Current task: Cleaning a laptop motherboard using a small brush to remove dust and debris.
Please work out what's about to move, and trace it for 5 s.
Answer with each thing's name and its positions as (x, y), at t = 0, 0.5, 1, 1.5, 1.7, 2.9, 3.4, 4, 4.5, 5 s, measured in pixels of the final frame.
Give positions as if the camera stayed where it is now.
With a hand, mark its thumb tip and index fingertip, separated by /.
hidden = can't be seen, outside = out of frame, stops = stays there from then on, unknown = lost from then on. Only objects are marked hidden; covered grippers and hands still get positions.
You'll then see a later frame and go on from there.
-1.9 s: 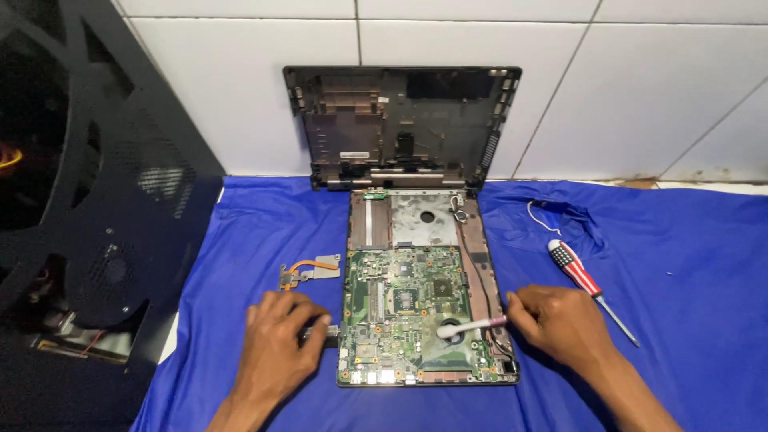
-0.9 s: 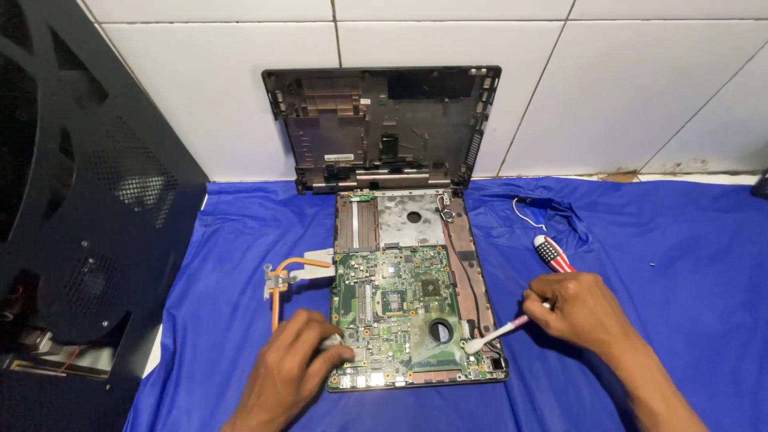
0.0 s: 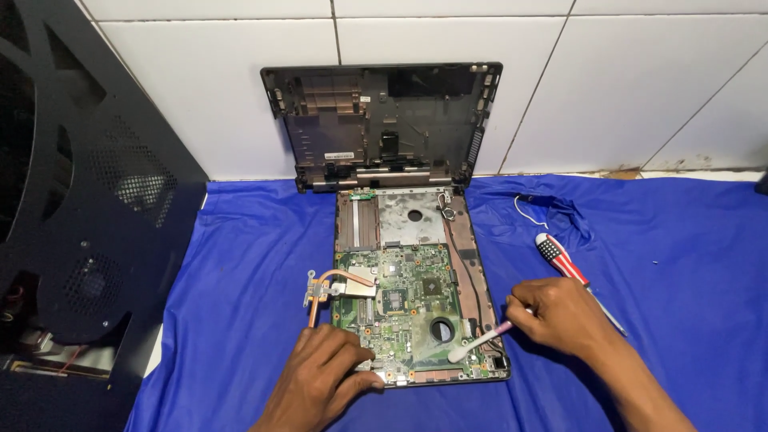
white and pink toothbrush: (491, 335) (475, 332) (466, 325) (484, 298) (484, 288) (497, 275) (503, 270) (498, 271) (473, 267) (472, 267)
right hand: (515, 300)/(538, 316) (498, 301)/(521, 319) (488, 297)/(508, 317) (511, 276)/(537, 301) (511, 273)/(533, 299) (528, 261)/(545, 287) (535, 256)/(551, 283) (526, 259)/(547, 285) (492, 281)/(491, 270) (494, 281)/(495, 274)

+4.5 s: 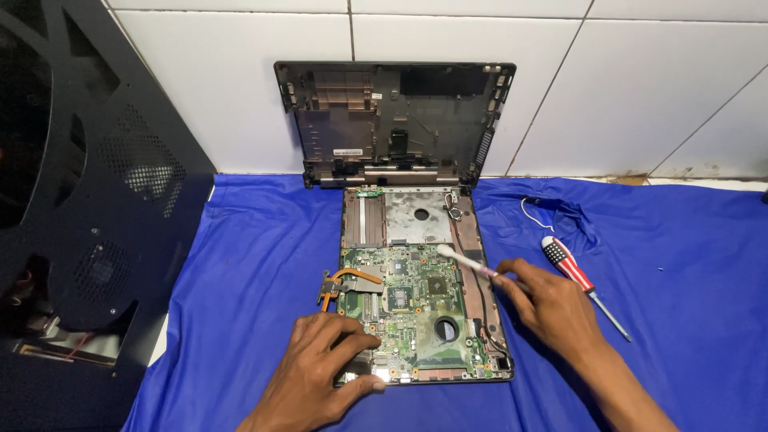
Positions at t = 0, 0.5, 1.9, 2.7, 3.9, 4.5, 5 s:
white and pink toothbrush: (479, 268) (478, 267) (461, 276) (400, 253) (440, 255) (442, 257) (463, 269)
heatsink with copper heat pipe: (334, 286) (334, 286) (304, 268) (289, 273) stops
left hand: (386, 383)/(378, 342) (387, 384)/(377, 343) (335, 345)/(332, 314) (326, 343)/(330, 324) (335, 332)/(329, 329) (339, 313)/(327, 322) (337, 309)/(326, 317)
right hand: (498, 282)/(497, 272) (500, 282)/(501, 275) (486, 293)/(485, 280) (421, 266)/(412, 253) (469, 271)/(454, 256) (474, 279)/(454, 257) (503, 283)/(476, 269)

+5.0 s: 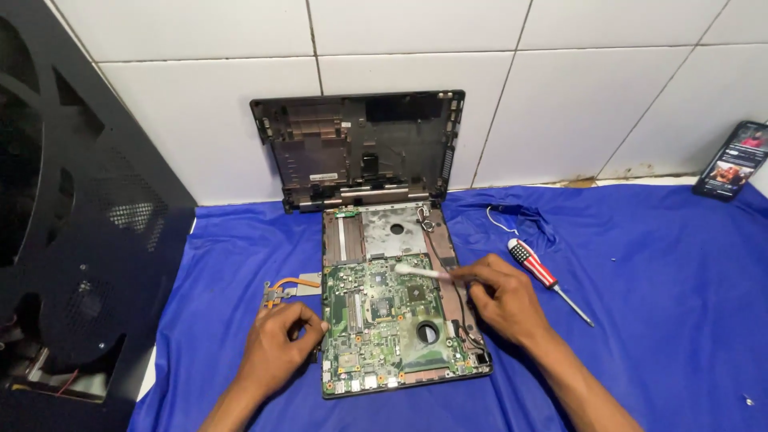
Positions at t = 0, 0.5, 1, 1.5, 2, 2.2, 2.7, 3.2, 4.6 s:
white and pink toothbrush: (439, 275) (452, 273) (432, 295) (444, 283) (436, 290) (430, 300) (446, 289) (455, 270) (456, 260)
right hand: (476, 284)/(451, 274) (493, 277)/(469, 269) (452, 294)/(444, 290) (464, 285)/(460, 279) (457, 290)/(454, 288) (449, 297)/(449, 296) (466, 289)/(464, 286) (477, 275)/(468, 268) (484, 269)/(471, 259)

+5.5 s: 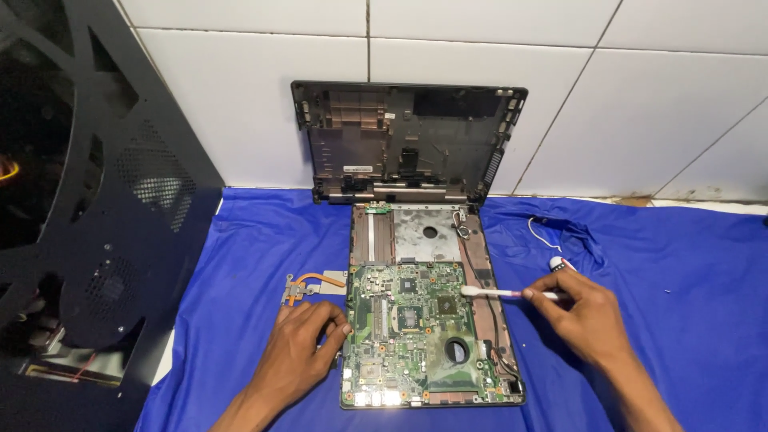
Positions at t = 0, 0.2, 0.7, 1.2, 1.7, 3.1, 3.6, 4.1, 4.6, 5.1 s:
white and pink toothbrush: (508, 294) (514, 293) (506, 295) (513, 295) (502, 286) (447, 290) (447, 277) (428, 285) (404, 276) (413, 292)
right hand: (526, 295)/(530, 295) (531, 294)/(535, 293) (523, 297)/(526, 295) (534, 298)/(537, 295) (528, 291)/(528, 287) (479, 309)/(467, 289) (474, 304)/(459, 278) (470, 312)/(445, 285) (443, 292)/(415, 273) (452, 298)/(426, 289)

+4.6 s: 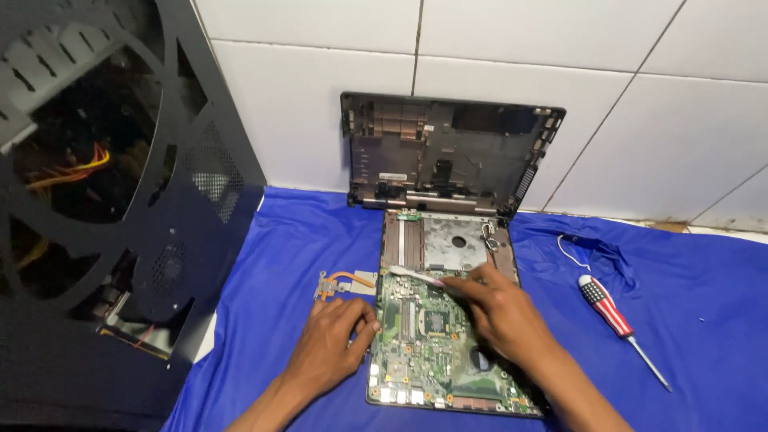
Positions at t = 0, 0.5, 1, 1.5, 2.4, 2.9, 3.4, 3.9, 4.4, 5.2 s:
white and pink toothbrush: (432, 281) (441, 297) (465, 296) (440, 335) (429, 356) (491, 340) (487, 334) (461, 362) (487, 360) (470, 371)
right hand: (469, 299)/(443, 279) (479, 305)/(453, 295) (505, 306)/(479, 295) (476, 336)/(451, 331) (466, 365)/(436, 356) (527, 334)/(503, 332) (520, 326)/(508, 329) (469, 356)/(479, 353) (493, 339)/(513, 348) (486, 334)/(506, 350)

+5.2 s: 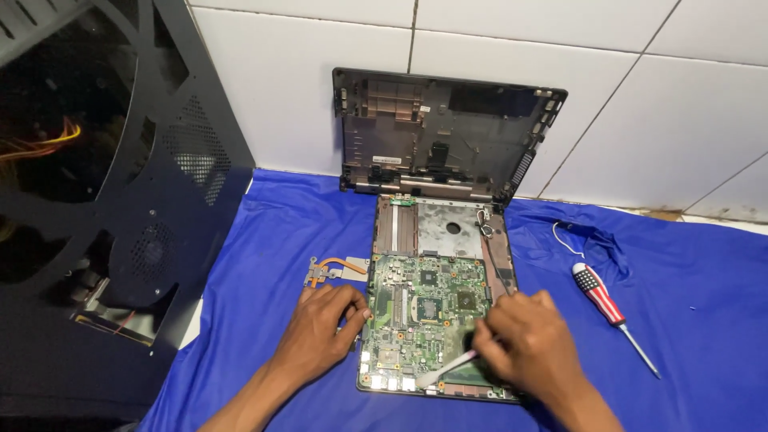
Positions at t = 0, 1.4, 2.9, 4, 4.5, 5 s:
white and pink toothbrush: (461, 360) (424, 363) (533, 353) (519, 320) (529, 295) (514, 286)
right hand: (479, 323)/(497, 340) (437, 327)/(463, 345) (539, 315)/(562, 332) (534, 290)/(557, 309) (552, 273)/(574, 297) (530, 281)/(547, 289)

